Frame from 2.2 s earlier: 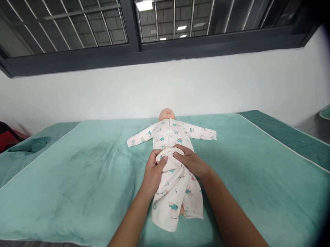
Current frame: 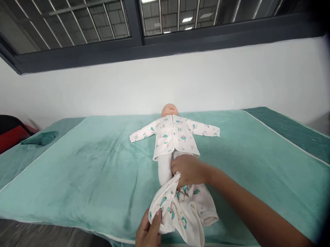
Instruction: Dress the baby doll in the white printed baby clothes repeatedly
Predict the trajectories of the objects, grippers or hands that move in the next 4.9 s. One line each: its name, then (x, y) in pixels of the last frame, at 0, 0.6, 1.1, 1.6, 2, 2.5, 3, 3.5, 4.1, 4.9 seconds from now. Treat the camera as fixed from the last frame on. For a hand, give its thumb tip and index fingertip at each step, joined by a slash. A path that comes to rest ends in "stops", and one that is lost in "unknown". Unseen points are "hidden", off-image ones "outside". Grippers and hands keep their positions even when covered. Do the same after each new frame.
white printed baby pants: (183, 206) (184, 203) (175, 195) (174, 179) (176, 180) (177, 182) (177, 182) (176, 182) (176, 181) (173, 175)
left hand: (160, 210)/(161, 205) (164, 200)/(165, 190) (154, 172)/(153, 167) (155, 154)/(156, 150) (146, 156)/(155, 161) (171, 152)/(170, 142) (133, 142)/(137, 142) (159, 163)/(161, 161) (157, 155)/(160, 155) (157, 144)/(158, 145)
right hand: (175, 188)/(178, 179) (174, 182)/(177, 179) (173, 187)/(180, 176) (172, 163)/(169, 161) (181, 162)/(181, 156) (178, 149)/(179, 147) (220, 137)/(219, 140) (191, 169)/(191, 166) (193, 170)/(196, 168) (188, 161)/(194, 166)

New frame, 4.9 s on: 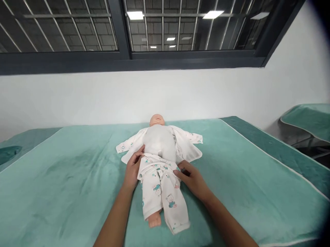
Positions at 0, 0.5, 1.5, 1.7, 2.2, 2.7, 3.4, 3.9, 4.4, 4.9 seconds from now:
white printed baby pants: (162, 187) (164, 184) (164, 173) (164, 174) (167, 171) (170, 171) (167, 173) (167, 174) (168, 170) (167, 167)
left hand: (145, 156)/(146, 156) (143, 156)/(143, 156) (148, 142)/(146, 147) (149, 144)/(149, 145) (149, 144)/(151, 139) (150, 143)/(151, 144) (147, 141)/(146, 144) (148, 139)/(148, 137) (150, 130)/(149, 132) (150, 129)/(147, 132)
right hand: (176, 170)/(182, 175) (177, 150)/(176, 150) (173, 139)/(176, 144) (175, 149)/(175, 147) (175, 142)/(178, 143) (172, 142)/(175, 139) (173, 142)/(171, 139) (175, 139)/(174, 138) (174, 134)/(174, 134) (168, 127)/(167, 129)

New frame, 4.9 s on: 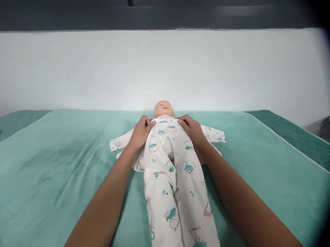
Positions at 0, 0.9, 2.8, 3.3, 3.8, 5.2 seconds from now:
white printed baby pants: (174, 178) (175, 179) (176, 184) (172, 188) (171, 188) outside
baby doll: (168, 143) (168, 142) (169, 140) (167, 142) (168, 144) (176, 167)
left hand: (154, 122)/(149, 126) (151, 130)/(156, 121) unknown
right hand: (180, 121)/(178, 123) (183, 125)/(177, 122) (183, 139)/(181, 138) (183, 142)/(181, 142) (185, 141)/(182, 135) outside

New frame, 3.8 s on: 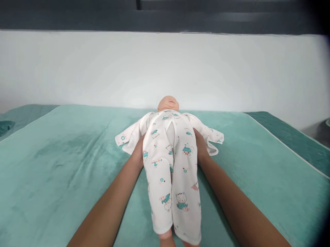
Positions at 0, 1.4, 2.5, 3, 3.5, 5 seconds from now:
white printed baby pants: (172, 172) (170, 169) (167, 165) (169, 167) (168, 174) (171, 185)
white printed baby shirt: (169, 128) (169, 128) (169, 128) (169, 128) (169, 128) (167, 138)
baby doll: (170, 137) (176, 154) (172, 147) (175, 143) (174, 145) (170, 150)
left hand: (156, 132)/(160, 136) (145, 229)/(145, 222) (153, 159)/(156, 151) (165, 162)/(163, 144) (155, 159)/(155, 154) (133, 159)/(131, 152)
right hand: (185, 136)/(183, 130) outside/(192, 224) (191, 155)/(186, 153) (184, 155)/(178, 147) (195, 166)/(189, 170) (206, 155)/(200, 158)

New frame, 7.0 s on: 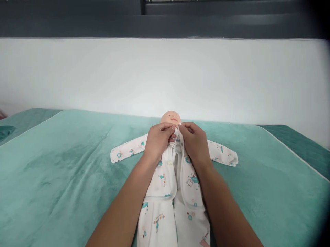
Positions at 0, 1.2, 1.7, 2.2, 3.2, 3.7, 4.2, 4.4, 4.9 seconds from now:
left hand: (177, 126)/(178, 129) (175, 130)/(172, 128) (175, 132)/(173, 126) (167, 130)/(172, 127) (179, 141)/(176, 146) (178, 143)/(177, 148) (179, 145)/(175, 146) (180, 146)/(175, 145) (177, 146)/(176, 143)
right hand: (181, 126)/(179, 128) (173, 139)/(175, 129) (177, 135)/(177, 134) (179, 134)/(178, 130) (182, 145)/(179, 149) (184, 146)/(182, 147) (181, 149)/(178, 148) (184, 147)/(179, 150) (180, 157)/(178, 149)

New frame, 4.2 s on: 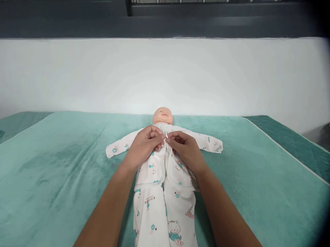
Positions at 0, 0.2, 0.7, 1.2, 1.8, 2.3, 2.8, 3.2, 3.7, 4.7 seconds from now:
left hand: (166, 135)/(163, 136) (167, 135)/(164, 135) (165, 136)/(164, 134) (162, 138)/(163, 138) (163, 163)/(157, 165) (162, 158)/(160, 164) (162, 157)/(158, 163) (162, 155)/(157, 162) (164, 158)/(161, 164) (164, 160)/(161, 168)
right hand: (168, 138)/(167, 139) (170, 136)/(167, 140) (167, 145)/(166, 139) (165, 146)/(167, 142) (174, 165)/(181, 172) (173, 166)/(179, 172) (167, 152)/(174, 165) (170, 169)/(173, 170) (167, 159)/(177, 167) (166, 167)/(170, 168)

